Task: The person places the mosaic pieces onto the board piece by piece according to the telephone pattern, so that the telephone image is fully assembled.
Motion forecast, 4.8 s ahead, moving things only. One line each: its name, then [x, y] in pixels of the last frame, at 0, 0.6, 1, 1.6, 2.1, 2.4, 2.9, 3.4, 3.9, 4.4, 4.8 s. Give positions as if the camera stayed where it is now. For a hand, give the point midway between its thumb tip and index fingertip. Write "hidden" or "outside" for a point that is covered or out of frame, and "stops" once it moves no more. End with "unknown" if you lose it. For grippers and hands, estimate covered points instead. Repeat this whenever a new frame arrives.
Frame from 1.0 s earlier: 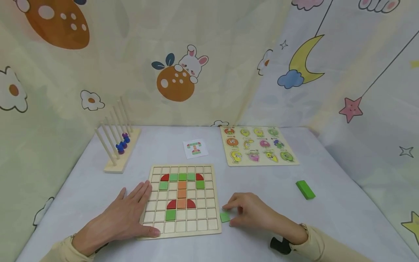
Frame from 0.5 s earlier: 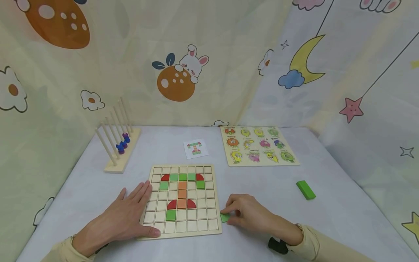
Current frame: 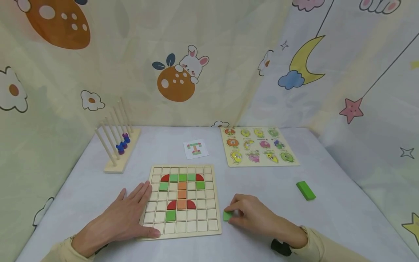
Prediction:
light green square tile: [227, 216] [193, 213] [180, 214] stops
green square tile: hidden hidden hidden hidden hidden hidden hidden [260, 221] [259, 218] [254, 213] [229, 213]
right hand: [227, 219] [193, 216] [179, 217] [181, 219] [181, 219] [181, 219] [209, 207] [252, 214] [258, 222] [253, 218] [228, 216]

